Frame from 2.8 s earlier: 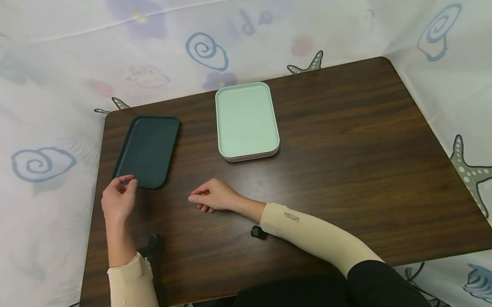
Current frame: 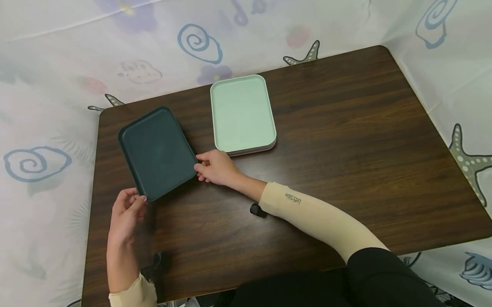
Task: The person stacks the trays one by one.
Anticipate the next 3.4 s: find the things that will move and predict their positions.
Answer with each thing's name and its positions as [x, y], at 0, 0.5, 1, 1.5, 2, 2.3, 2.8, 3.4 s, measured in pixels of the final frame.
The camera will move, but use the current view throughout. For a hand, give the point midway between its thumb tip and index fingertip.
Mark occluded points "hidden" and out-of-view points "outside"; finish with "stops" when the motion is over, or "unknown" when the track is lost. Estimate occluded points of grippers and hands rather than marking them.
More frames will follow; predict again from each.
dark green tray: [158, 153] [167, 139] [192, 118] [223, 110] [239, 108] [243, 110] stops
left hand: [137, 194] [146, 183] [167, 161] [192, 147] [207, 141] [209, 139] stops
right hand: [189, 162] [203, 152] [227, 139] [251, 134] [264, 132] stops

